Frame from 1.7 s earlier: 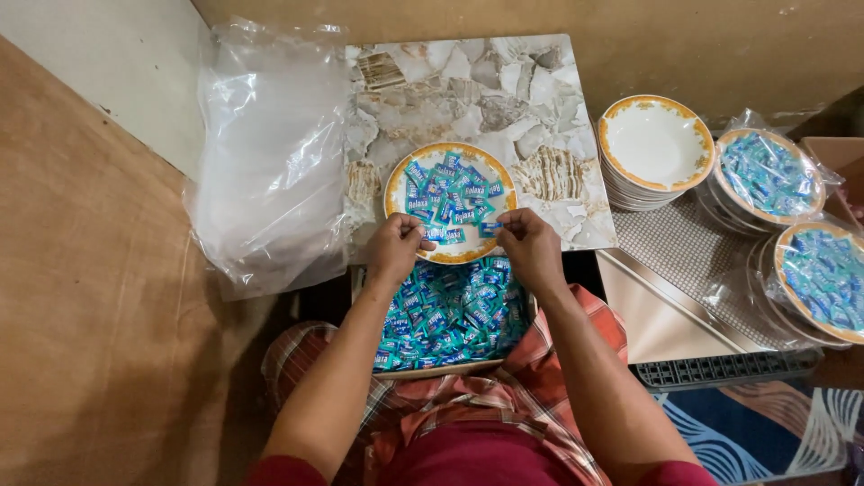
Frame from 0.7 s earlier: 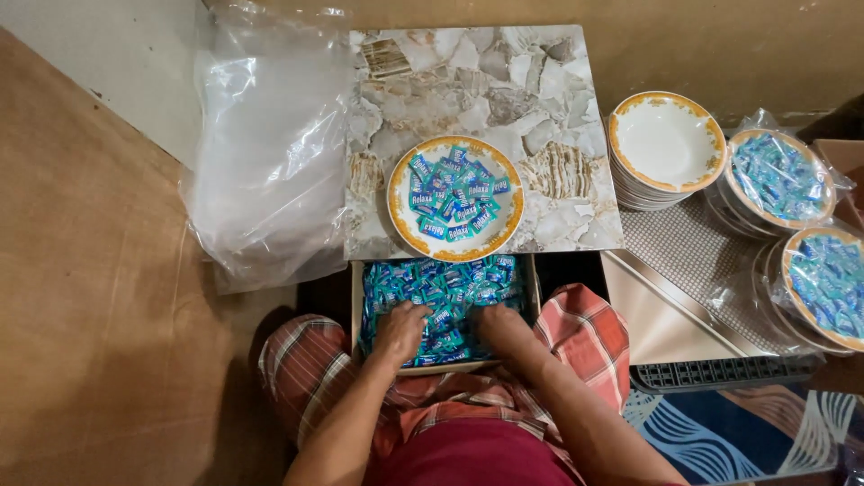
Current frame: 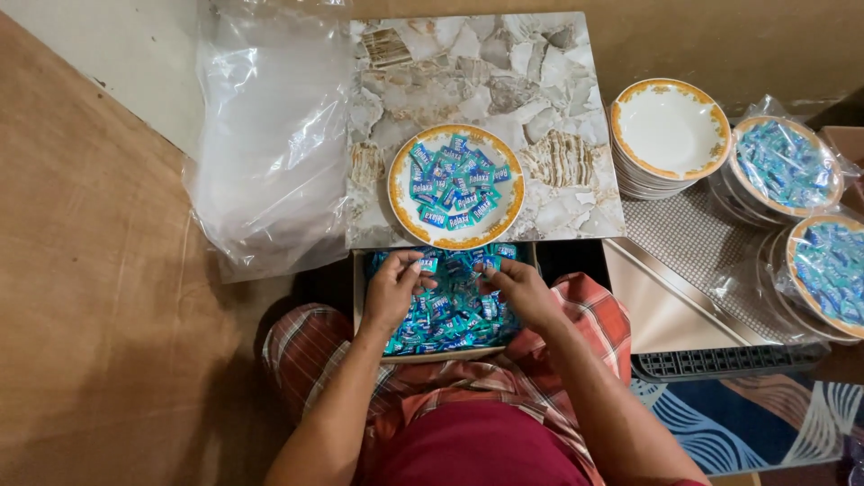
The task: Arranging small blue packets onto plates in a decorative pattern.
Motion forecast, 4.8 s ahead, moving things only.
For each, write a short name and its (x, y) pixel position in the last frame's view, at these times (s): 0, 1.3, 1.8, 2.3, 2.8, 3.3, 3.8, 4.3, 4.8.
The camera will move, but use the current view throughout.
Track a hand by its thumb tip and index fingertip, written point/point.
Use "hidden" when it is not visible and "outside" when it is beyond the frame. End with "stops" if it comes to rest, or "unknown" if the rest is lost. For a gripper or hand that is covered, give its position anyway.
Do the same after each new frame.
blue candy packet: (427, 265) (448, 227) (448, 227) (448, 227) (448, 227) (448, 227) hidden hidden hidden
blue candy packet: hidden hidden hidden (416, 267) (423, 247) (419, 222) (425, 216) stops
blue candy packet: hidden hidden hidden (480, 279) (484, 265) (489, 224) hidden hidden hidden
left hand: (415, 267)/(421, 257) (422, 305)/(416, 291) (419, 307)/(423, 299) (412, 265)/(412, 260) (413, 237)/(411, 237) (426, 226)/(422, 220) (423, 307)/(411, 288) (429, 303)/(430, 300) (424, 266)/(420, 264)
right hand: (486, 270)/(483, 282) (489, 302)/(485, 299) (474, 316)/(482, 318) (489, 277)/(486, 276) (496, 259)/(495, 261) (499, 223)/(496, 222) (479, 300)/(480, 293) (467, 311)/(465, 312) (488, 269)/(486, 279)

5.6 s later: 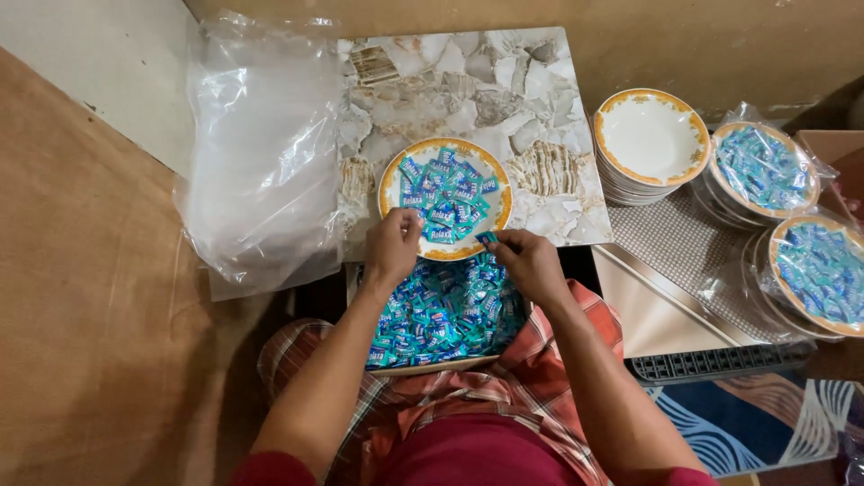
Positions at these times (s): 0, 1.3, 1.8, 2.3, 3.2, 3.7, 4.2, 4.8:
blue candy packet: hidden (416, 288) (429, 253) (426, 230) (426, 230) (426, 230) hidden hidden
blue candy packet: hidden (473, 286) (483, 250) hidden hidden hidden hidden hidden
blue candy packet: hidden hidden hidden hidden (417, 297) (423, 254) (429, 236) hidden
blue candy packet: hidden hidden hidden hidden (465, 299) (470, 255) (461, 238) hidden
left hand: (418, 222)/(416, 219) (414, 286)/(412, 291) (420, 247)/(422, 249) (430, 253)/(423, 265) (418, 303)/(414, 297) (419, 260)/(416, 253) (428, 244)/(423, 232) (415, 240)/(428, 218)
right hand: (491, 248)/(492, 241) (476, 295)/(476, 292) (491, 251)/(490, 250) (482, 268)/(485, 265) (470, 309)/(470, 310) (479, 268)/(482, 271) (469, 244)/(461, 236) (460, 243)/(437, 221)

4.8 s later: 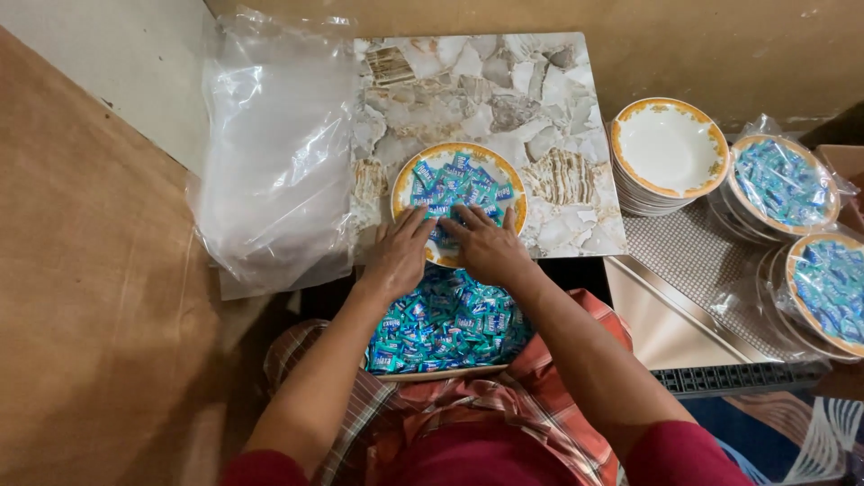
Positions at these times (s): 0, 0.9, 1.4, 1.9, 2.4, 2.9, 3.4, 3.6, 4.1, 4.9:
blue candy packet: hidden hidden hidden hidden (421, 297) (426, 262) (435, 233) hidden hidden hidden
blue candy packet: hidden hidden hidden hidden (474, 291) (487, 254) (494, 235) hidden hidden hidden
left hand: (420, 242)/(434, 219) (457, 242)/(452, 222) (453, 273)/(448, 255) (430, 339)/(430, 329) (424, 286)/(425, 286) (429, 259)/(420, 249) (432, 241)/(431, 223) (431, 286)/(422, 285) (426, 335)/(426, 330) (416, 272)/(414, 262)
right hand: (465, 246)/(443, 223) (480, 240)/(472, 223) (489, 250)/(490, 238) (472, 341)/(479, 329) (487, 300)/(482, 300) (496, 262)/(493, 261) (493, 235)/(495, 227) (492, 270)/(490, 284) (471, 328)/(477, 331) (491, 277)/(489, 277)

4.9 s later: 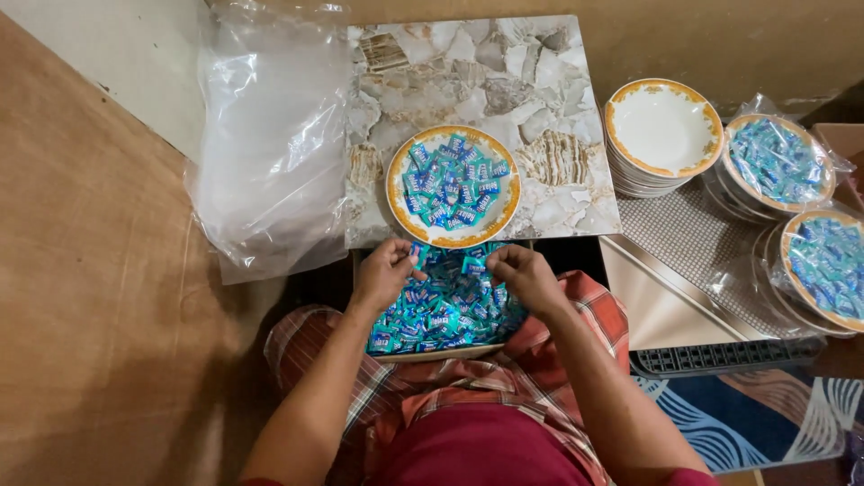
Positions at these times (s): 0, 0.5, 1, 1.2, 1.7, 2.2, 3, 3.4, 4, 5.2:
blue candy packet: (419, 255) (430, 226) hidden hidden hidden hidden hidden hidden hidden hidden
blue candy packet: (474, 265) (481, 235) (470, 213) (470, 213) (470, 213) (470, 213) hidden hidden hidden hidden
blue candy packet: hidden hidden hidden hidden hidden (427, 280) (426, 232) (427, 221) stops
blue candy packet: hidden hidden hidden hidden hidden (472, 283) (479, 223) (470, 215) stops
left hand: (416, 260)/(414, 251) (436, 243)/(422, 238) (438, 228)/(425, 224) (440, 269)/(424, 278) (427, 320)/(429, 313) (425, 283)/(422, 283) (421, 237)/(417, 232) (409, 228)/(408, 229) (426, 326)/(427, 321) (423, 274)/(432, 272)
right hand: (491, 264)/(489, 264) (494, 233)/(493, 234) (487, 242)/(486, 240) (482, 287)/(482, 287) (472, 318)/(472, 315) (477, 283)/(477, 289) (489, 234)/(491, 227) (476, 275)/(473, 271) (471, 330)/(468, 326) (499, 251)/(501, 241)

